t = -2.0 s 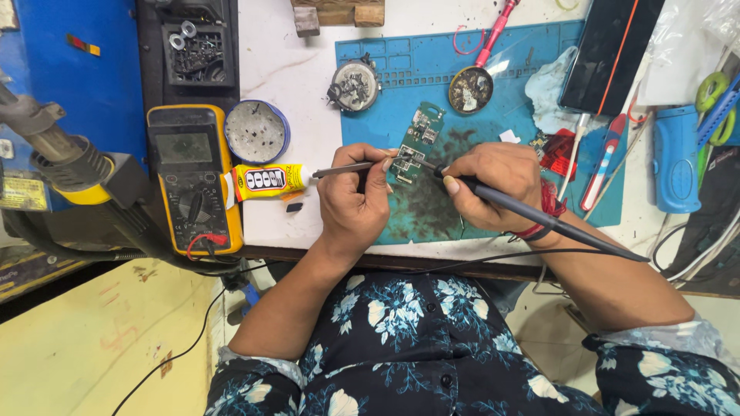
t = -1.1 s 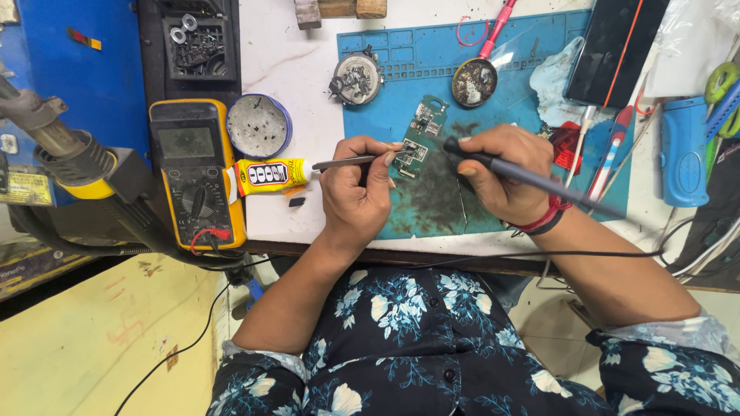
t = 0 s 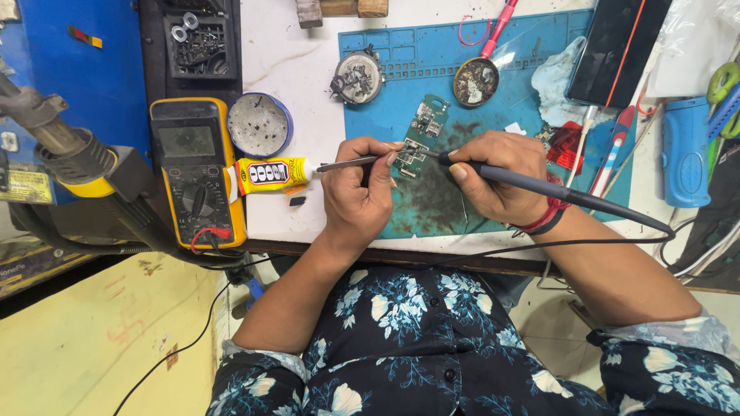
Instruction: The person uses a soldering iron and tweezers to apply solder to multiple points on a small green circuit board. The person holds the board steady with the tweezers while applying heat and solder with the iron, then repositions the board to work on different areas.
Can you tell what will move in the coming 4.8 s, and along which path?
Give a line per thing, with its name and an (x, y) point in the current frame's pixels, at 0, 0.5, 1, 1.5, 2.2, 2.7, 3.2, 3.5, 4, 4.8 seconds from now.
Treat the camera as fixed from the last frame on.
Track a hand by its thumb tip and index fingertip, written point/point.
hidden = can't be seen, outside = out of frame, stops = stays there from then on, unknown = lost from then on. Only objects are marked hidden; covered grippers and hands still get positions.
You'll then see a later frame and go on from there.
black-handled soldering iron: (512, 178) (512, 181) (512, 182) (512, 184) (512, 184) (512, 184) (512, 184) (512, 187) (512, 190) (475, 171)
small green circuit board: (421, 136) (421, 136) (421, 136) (421, 137) (421, 137) (421, 137) (421, 137) (421, 137) (421, 136) (401, 131)
right hand: (451, 165)/(460, 157) (450, 166)/(459, 160) (450, 167)/(457, 161) (451, 167)/(457, 161) (449, 167)/(456, 161) (451, 167)/(458, 161) (451, 166)/(457, 162) (450, 171)/(457, 165) (451, 172)/(457, 166) (446, 148)/(443, 123)

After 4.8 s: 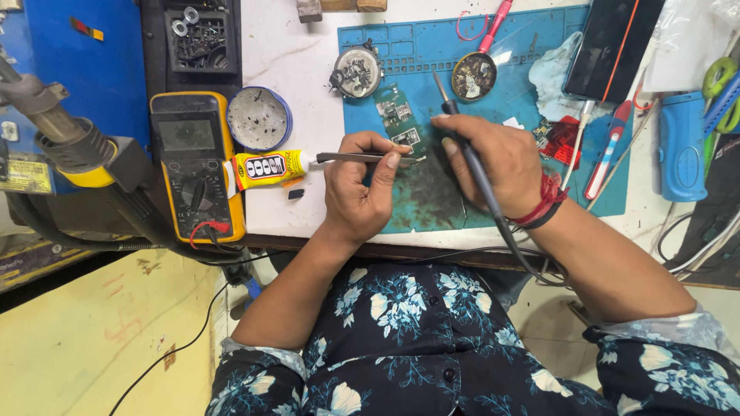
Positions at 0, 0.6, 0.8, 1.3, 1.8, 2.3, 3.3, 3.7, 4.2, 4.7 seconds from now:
black-handled soldering iron: (474, 164) (502, 184) stops
left hand: (392, 154)/(386, 146) (386, 145)/(377, 139) (385, 145)/(376, 139) (380, 142)/(371, 140) stops
right hand: (445, 142)/(442, 116) (442, 169)/(450, 156) (445, 167)/(449, 158) stops

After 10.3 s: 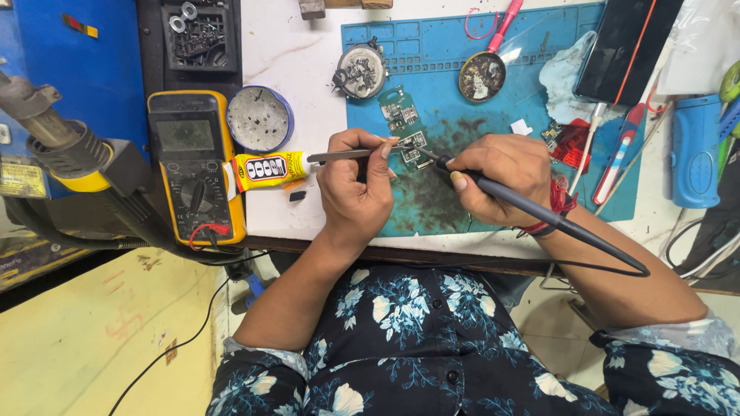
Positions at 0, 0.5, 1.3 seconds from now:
black-handled soldering iron: (506, 194) (489, 180) (463, 157)

